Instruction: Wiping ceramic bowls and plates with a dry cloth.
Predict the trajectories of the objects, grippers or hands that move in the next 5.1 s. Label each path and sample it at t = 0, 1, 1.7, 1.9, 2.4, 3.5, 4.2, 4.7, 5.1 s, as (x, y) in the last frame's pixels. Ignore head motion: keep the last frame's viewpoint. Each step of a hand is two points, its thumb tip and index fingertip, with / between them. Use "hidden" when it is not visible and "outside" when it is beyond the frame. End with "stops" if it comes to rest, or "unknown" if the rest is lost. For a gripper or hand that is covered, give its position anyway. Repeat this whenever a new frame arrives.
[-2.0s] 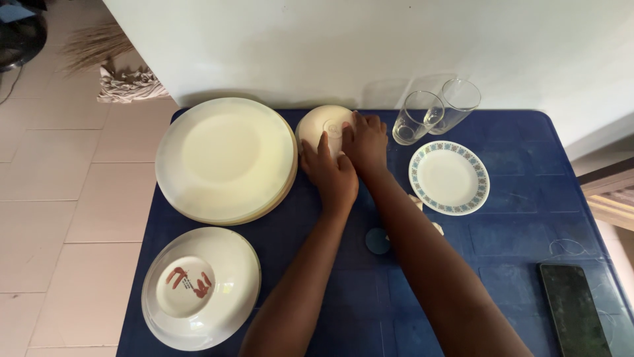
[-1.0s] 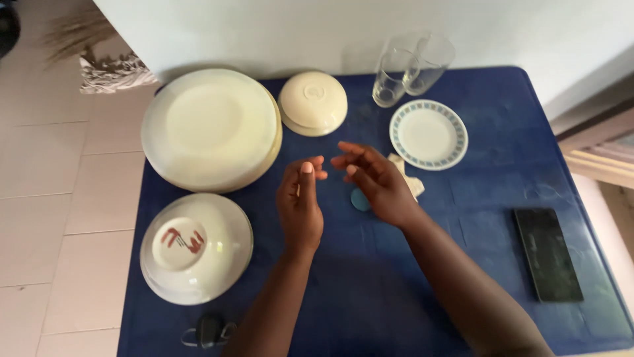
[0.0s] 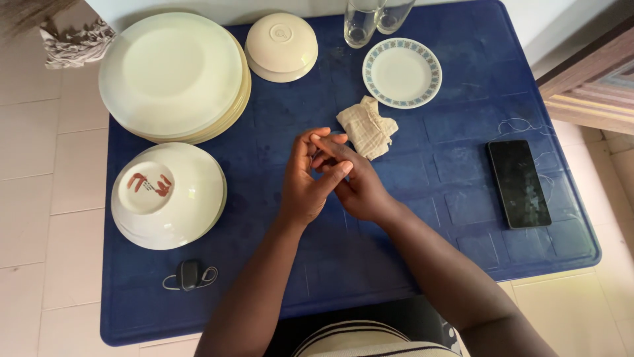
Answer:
beige cloth: (368, 127) (368, 127) (368, 127) (368, 127) (362, 124) (301, 138) (348, 150) (335, 159) (336, 162)
left hand: (355, 167)/(331, 131) (333, 152)/(342, 125) (336, 152)/(346, 142) (331, 153)/(335, 142) (311, 160)/(333, 149) (285, 141)/(283, 122) (313, 148)/(308, 128) (336, 155)/(330, 148) (329, 152)/(330, 153)
right hand: (323, 168)/(313, 135) (340, 153)/(342, 131) (335, 151)/(335, 142) (346, 137)/(349, 130) (368, 135)/(374, 122) (330, 178)/(320, 180) (374, 130)/(373, 130) (347, 146)/(349, 150) (344, 149)/(348, 149)

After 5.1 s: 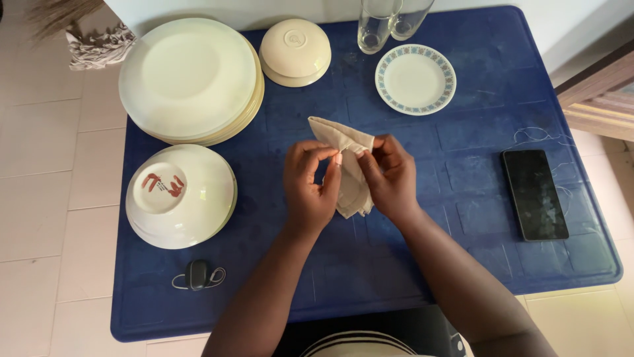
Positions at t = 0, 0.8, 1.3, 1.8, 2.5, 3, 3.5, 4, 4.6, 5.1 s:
beige cloth: (347, 164) (350, 165) (351, 167) (349, 169) (346, 161) (331, 163) (345, 156) (344, 144) (341, 145) (344, 151)
left hand: (340, 154)/(341, 154) (342, 156)/(344, 144) (360, 161)/(352, 147) (359, 167)/(350, 145) (287, 131)/(294, 130) (283, 129)/(289, 133) (282, 135)/(290, 124) (298, 152)/(295, 152) (301, 146)/(304, 149) (299, 138)/(296, 137)
right hand: (356, 151)/(359, 151) (347, 165)/(348, 149) (350, 162)/(353, 162) (351, 164)/(346, 166) (411, 121)/(404, 125) (370, 153)/(373, 130) (400, 122)/(397, 126) (397, 155)/(383, 150) (389, 146)/(385, 148) (390, 142)/(393, 141)

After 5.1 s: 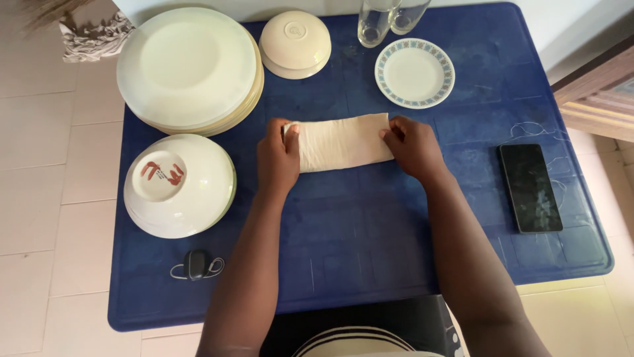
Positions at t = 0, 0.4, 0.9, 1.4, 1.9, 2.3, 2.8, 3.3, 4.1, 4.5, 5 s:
beige cloth: (342, 143) (342, 142) (340, 139) (338, 137) (334, 143) (341, 142) (346, 141) (357, 149) (341, 152) (344, 138) (359, 140)
left hand: (296, 129)/(293, 129) (295, 128)/(295, 122) (332, 149)/(338, 129) (340, 148)/(323, 126) (328, 148)/(297, 124) (326, 149)/(294, 120) (353, 173)/(350, 155) (327, 143)/(331, 141) (328, 142)/(322, 129) (324, 147)/(323, 140) (319, 138)/(321, 130)
right hand: (387, 135)/(389, 135) (386, 132)/(391, 120) (339, 159)/(343, 123) (341, 161)/(344, 129) (344, 157)/(360, 124) (364, 154)/(379, 116) (371, 140)/(380, 123) (401, 115)/(386, 108) (355, 141)/(351, 145) (367, 139)/(359, 134) (393, 114)/(369, 116)

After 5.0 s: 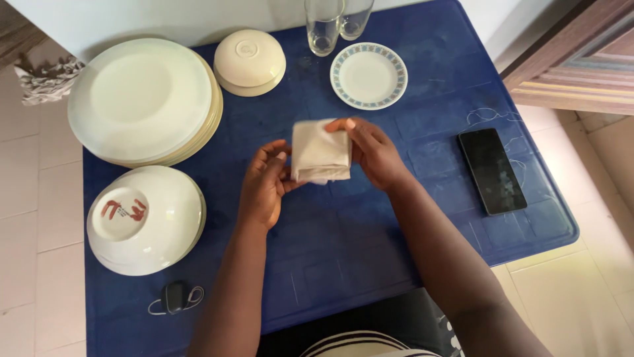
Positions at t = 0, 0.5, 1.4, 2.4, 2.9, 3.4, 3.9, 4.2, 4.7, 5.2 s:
beige cloth: (322, 151) (375, 119) (380, 117) (335, 167) (318, 166) (272, 173) (273, 182) (291, 158) (311, 141) (296, 150)
small white plate with blue patterned rim: (369, 76) (369, 76) (367, 84) (291, 159) (286, 159) (273, 154) (299, 161) (307, 166) (301, 167) (296, 164)
left hand: (284, 155)/(285, 146) (299, 164)/(308, 162) (298, 170)/(306, 169) (233, 161)/(272, 134) (236, 153)/(271, 133) (215, 156)/(257, 132) (234, 165)/(287, 152) (249, 159)/(304, 147) (254, 153)/(295, 140) (250, 150)/(291, 137)
right hand: (349, 122)/(327, 127) (381, 104)/(401, 99) (389, 103)/(405, 102) (326, 145)/(328, 136) (315, 144)/(329, 136) (276, 203)/(272, 171) (278, 205)/(262, 178) (290, 180)/(283, 150) (308, 159)/(306, 129) (298, 173)/(295, 145)

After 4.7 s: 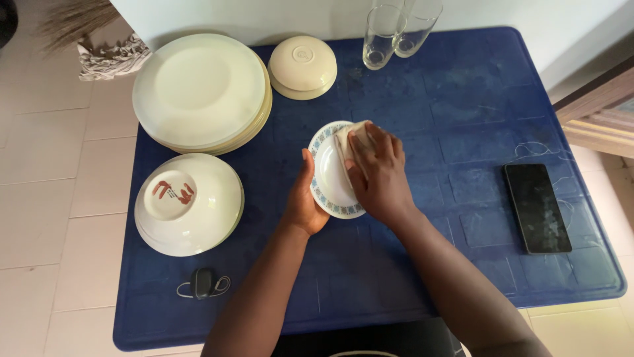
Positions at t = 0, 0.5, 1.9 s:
beige cloth: (352, 147) (336, 153) (345, 152)
left hand: (298, 151)/(337, 143) (295, 147)/(333, 140) (329, 155)/(344, 153)
right hand: (347, 163)/(349, 134) (335, 176)/(335, 148) (346, 168)/(346, 142)

